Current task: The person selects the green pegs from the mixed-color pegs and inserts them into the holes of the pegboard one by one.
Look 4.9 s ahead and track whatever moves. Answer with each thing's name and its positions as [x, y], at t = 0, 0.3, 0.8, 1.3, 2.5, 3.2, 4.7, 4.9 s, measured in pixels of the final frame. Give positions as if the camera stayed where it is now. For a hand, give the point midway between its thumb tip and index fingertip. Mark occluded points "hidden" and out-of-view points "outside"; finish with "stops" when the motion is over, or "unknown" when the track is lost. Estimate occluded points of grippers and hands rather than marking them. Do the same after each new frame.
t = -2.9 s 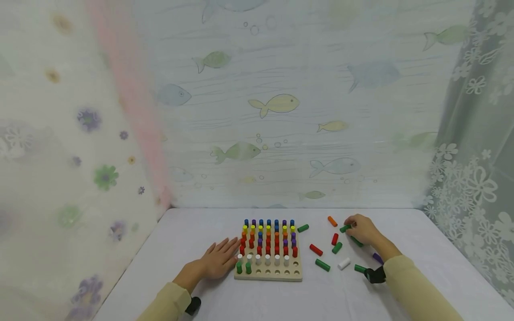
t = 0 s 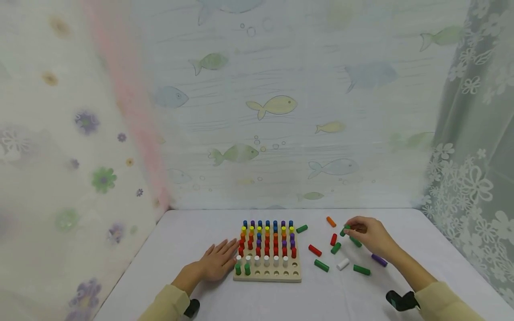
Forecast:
green wooden peg: [345, 230] [342, 233] [333, 238] [320, 242] [294, 249] [280, 256] [258, 268] [257, 267]
right hand: [342, 230] [338, 231] [328, 235] [316, 240] [288, 245] [274, 253] [253, 264] [253, 265]

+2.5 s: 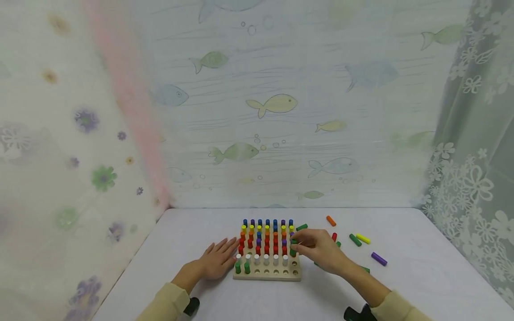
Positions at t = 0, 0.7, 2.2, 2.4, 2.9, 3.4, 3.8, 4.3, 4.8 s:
green wooden peg: [294, 248] [280, 255] [258, 266] stops
right hand: [288, 244] [274, 252] [253, 263] [252, 264] [251, 267] [251, 268] [257, 267] [281, 254] [321, 237]

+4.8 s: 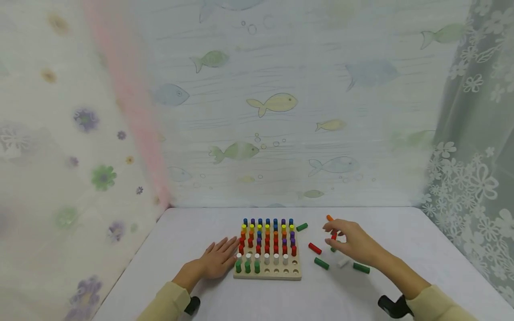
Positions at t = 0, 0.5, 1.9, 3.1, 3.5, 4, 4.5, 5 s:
green wooden peg: [355, 238] [355, 238] [352, 236] [352, 242] [355, 242] [354, 240] [352, 241] [345, 242]
right hand: [322, 237] [346, 234] [347, 237] [346, 238] [349, 238] [349, 237] [346, 238] [339, 239]

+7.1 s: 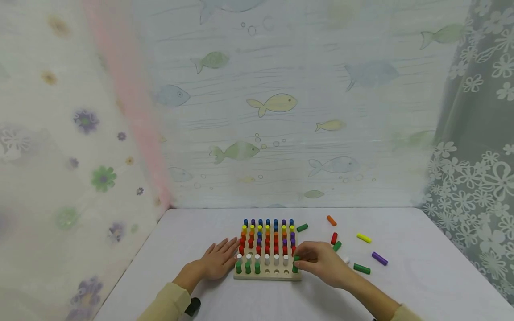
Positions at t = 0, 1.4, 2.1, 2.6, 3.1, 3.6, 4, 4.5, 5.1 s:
green wooden peg: [296, 264] [288, 290] [281, 292] stops
right hand: [291, 259] [282, 288] [276, 290] [274, 291] [273, 294] [285, 290] [304, 286] [340, 270] [369, 274]

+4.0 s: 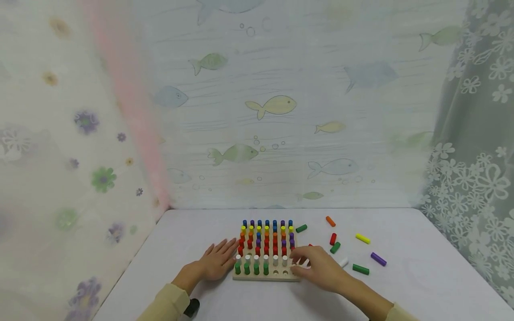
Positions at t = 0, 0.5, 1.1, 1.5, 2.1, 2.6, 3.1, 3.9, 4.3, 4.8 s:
green wooden peg: [361, 269] [361, 269] [361, 269] [358, 268] [358, 268] [359, 264] [357, 260] [341, 264] [330, 263] [310, 264]
right hand: [287, 264] [322, 254] [351, 262] [354, 267] [354, 270] [357, 269] [352, 261] [337, 266] [325, 264] [307, 265]

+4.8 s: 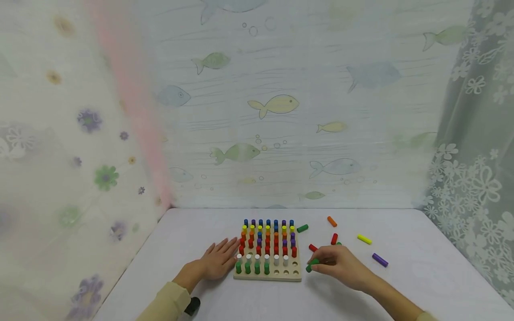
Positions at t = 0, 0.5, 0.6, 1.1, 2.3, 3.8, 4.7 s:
green wooden peg: [312, 265] [299, 264] [296, 264] [290, 264] [280, 268] stops
right hand: [309, 265] [294, 261] [292, 261] [284, 263] [274, 267] stops

